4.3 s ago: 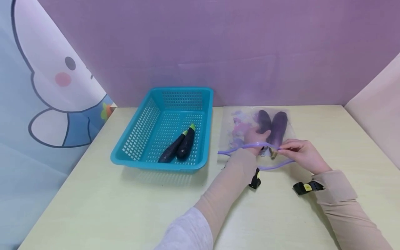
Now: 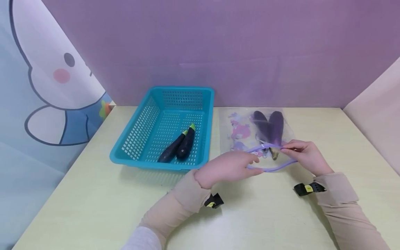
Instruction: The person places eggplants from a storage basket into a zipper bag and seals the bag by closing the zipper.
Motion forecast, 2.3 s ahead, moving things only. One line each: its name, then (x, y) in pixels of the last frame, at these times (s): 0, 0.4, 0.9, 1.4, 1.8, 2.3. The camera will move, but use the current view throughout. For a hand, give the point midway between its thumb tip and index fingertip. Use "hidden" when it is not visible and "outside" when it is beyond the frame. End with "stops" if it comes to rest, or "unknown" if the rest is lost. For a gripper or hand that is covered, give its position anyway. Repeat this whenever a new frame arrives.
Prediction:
left hand: (260, 167) (249, 152) (235, 137) (222, 120) (219, 109) unknown

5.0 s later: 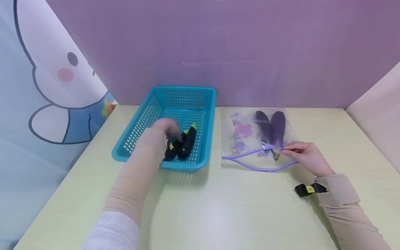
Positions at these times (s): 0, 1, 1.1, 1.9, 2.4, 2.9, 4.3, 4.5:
dark eggplant with green stem: (175, 146) (175, 145) (175, 146) (173, 140) (179, 131) (178, 125) (188, 115) hidden
left hand: (179, 135) (178, 138) (178, 138) (177, 132) (180, 118) (176, 113) (188, 103) unknown

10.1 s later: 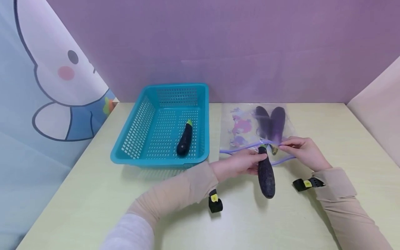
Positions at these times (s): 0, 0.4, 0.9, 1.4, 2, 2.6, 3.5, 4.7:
dark eggplant with green stem: (266, 173) (267, 167) (267, 156) (265, 151) (260, 141) (256, 139) stops
left hand: (266, 159) (263, 152) (260, 144) (259, 138) (250, 125) (253, 124) (257, 126) (256, 126)

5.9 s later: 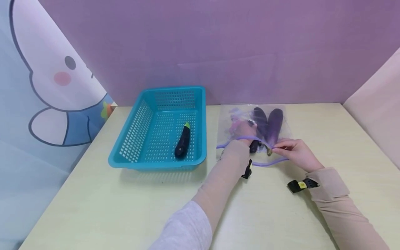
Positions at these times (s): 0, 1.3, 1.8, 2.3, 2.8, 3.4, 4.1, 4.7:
left hand: (251, 125) (248, 159) (247, 165) (245, 170) (243, 172) (243, 169) (245, 158) (230, 129)

